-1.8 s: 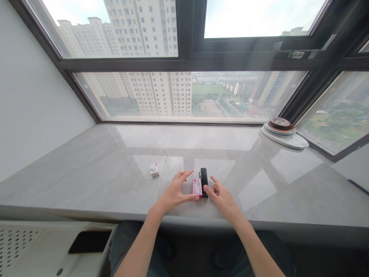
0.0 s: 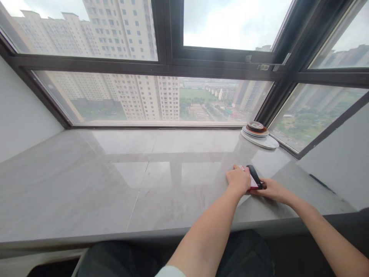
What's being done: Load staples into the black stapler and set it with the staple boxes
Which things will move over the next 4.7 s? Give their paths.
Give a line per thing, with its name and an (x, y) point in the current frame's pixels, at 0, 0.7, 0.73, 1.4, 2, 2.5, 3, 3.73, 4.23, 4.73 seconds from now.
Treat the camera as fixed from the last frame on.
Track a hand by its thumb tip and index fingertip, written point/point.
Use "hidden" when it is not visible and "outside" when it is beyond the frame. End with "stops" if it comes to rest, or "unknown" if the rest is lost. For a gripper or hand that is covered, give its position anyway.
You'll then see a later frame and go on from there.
left hand: (249, 168)/(239, 168) (167, 200)/(170, 185) (168, 200)/(170, 184) (171, 200)/(168, 182) (172, 203)/(167, 182) unknown

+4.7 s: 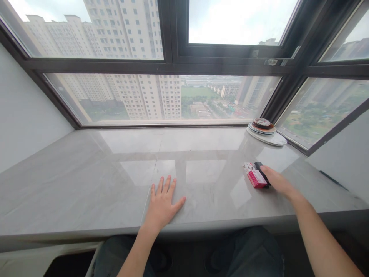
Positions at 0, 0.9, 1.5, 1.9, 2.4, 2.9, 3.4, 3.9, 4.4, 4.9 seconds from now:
black stapler: (262, 173) (201, 182) (206, 187) (203, 188) (204, 187) (182, 187) (196, 185) stops
pink staple box: hidden hidden (169, 191) (169, 191) (173, 194) (184, 202) (184, 202) (185, 202) (183, 202) (179, 203)
pink staple box: (258, 178) (172, 186) (144, 174) (137, 192) (134, 195) stops
small white patterned box: (248, 168) (170, 175) (167, 172) stops
left hand: (183, 197)/(178, 180) (177, 188)/(169, 174) (149, 173)/(144, 169) (147, 192)/(143, 185) (178, 196)/(174, 188) (185, 208)/(187, 189) (180, 209)/(184, 195) (182, 211)/(181, 201) (180, 209)/(183, 199) (179, 209)/(181, 195)
right hand: (263, 167)/(260, 166) (201, 179)/(198, 178) (206, 184)/(206, 179) (201, 187)/(204, 179) (205, 191)/(205, 185) (183, 189)/(181, 185) (218, 173)/(210, 176) (192, 197)/(195, 205) (186, 190)/(184, 192) (179, 195)/(178, 197)

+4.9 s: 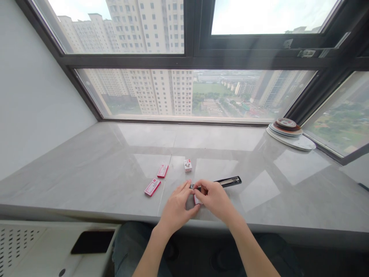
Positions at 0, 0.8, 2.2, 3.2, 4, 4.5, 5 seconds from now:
black stapler: (219, 183) (219, 183) (212, 180) (204, 182) (158, 178) (161, 177) (161, 177)
pink staple box: (197, 199) (205, 198) (163, 188) hidden hidden (151, 185) (152, 184)
small white patterned box: (188, 165) (188, 165) (188, 165) (190, 170) (152, 169) stops
left hand: (196, 205)/(198, 192) (196, 196)/(195, 203) (166, 189)/(162, 188) (192, 180)/(191, 168) (153, 180)/(155, 169) (147, 179)/(150, 167) (200, 192)/(199, 176)
right hand: (198, 192)/(196, 193) (216, 198)/(217, 204) (211, 181)/(214, 179) (204, 180)/(202, 176) (159, 178)/(158, 174) (180, 178)/(181, 169) (215, 193)/(215, 178)

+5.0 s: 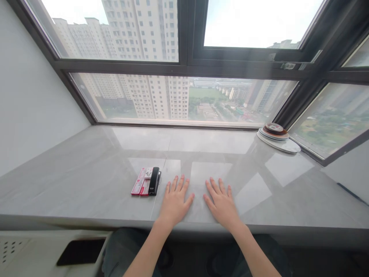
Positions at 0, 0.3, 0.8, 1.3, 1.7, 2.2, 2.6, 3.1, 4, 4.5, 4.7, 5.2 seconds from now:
black stapler: (155, 181) (155, 181) (155, 181) (155, 181) (155, 181) (155, 181) (155, 181) (159, 182) (201, 178) stops
pink staple box: (145, 188) (145, 188) (145, 188) (145, 188) (145, 188) (145, 188) (145, 188) (145, 188) (145, 188) (163, 192) (165, 192) (199, 198)
left hand: (192, 195)/(191, 180) (192, 195)/(191, 180) (192, 196)/(192, 180) (191, 196)/(191, 183) (191, 197)/(191, 183) (191, 197)/(190, 182) (192, 199)/(191, 182) (186, 205)/(189, 200) (183, 191)/(182, 180) (164, 197)/(164, 188) (168, 192)/(169, 188) (193, 203)/(192, 197)

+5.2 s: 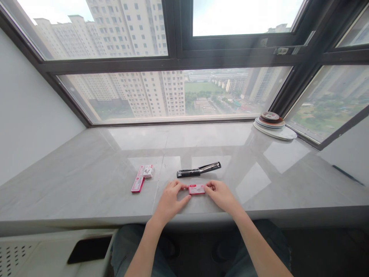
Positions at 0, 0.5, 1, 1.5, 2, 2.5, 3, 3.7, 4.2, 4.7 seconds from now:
black stapler: (199, 171) (199, 171) (199, 171) (199, 171) (199, 171) (198, 175) (197, 177) (194, 177) (191, 177) (214, 183)
pink staple box: (197, 189) (196, 189) (201, 188) (198, 188) (199, 188) (201, 190) (201, 190) (201, 190) (201, 190) (186, 190)
left hand: (191, 195)/(190, 189) (194, 195)/(192, 188) (192, 194)/(191, 188) (192, 195)/(191, 188) (193, 188)/(196, 184) (184, 183)/(184, 178) (184, 185)/(183, 180) (184, 186)/(183, 180) (178, 185)/(184, 177) (187, 197)/(191, 181)
right hand: (204, 187)/(205, 193) (203, 185)/(206, 191) (210, 181)/(211, 182) (206, 184)/(204, 185) (204, 192)/(201, 186) (194, 179)/(192, 178) (191, 181)/(192, 180) (201, 169)/(200, 165) (192, 178)/(191, 177) (213, 175)/(210, 174)

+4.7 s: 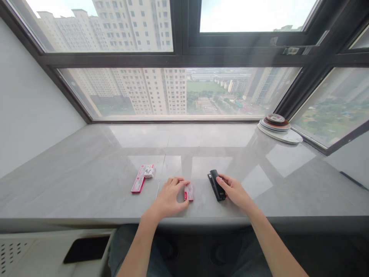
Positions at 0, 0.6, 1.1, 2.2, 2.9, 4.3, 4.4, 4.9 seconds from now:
black stapler: (217, 185) (204, 186) (204, 186) (204, 185) (205, 185) (244, 176) (256, 172) (270, 171)
pink staple box: (189, 192) (196, 193) (196, 193) hidden hidden hidden hidden hidden
pink staple box: (142, 171) (142, 171) (142, 171) (147, 187) (199, 189) (239, 182) (253, 178) (264, 178)
pink staple box: (138, 185) (136, 185) (168, 194) (196, 191) hidden hidden hidden hidden
small white patterned box: (149, 171) (149, 171) (149, 171) (149, 171) (149, 171) (231, 167) (243, 164) (255, 165)
left hand: (189, 200)/(194, 183) (162, 185)/(159, 176) (171, 202)/(169, 186) (149, 194)/(150, 179) (206, 205)/(204, 180) (234, 166)/(226, 164) (247, 164)/(236, 162) (236, 170)/(230, 166)
right hand: (217, 178)/(214, 176) (210, 182)/(210, 176) (206, 184)/(206, 179) (206, 184)/(206, 179) (208, 183)/(206, 178) (243, 192)/(239, 183) (256, 190)/(251, 182) (274, 180)/(278, 165)

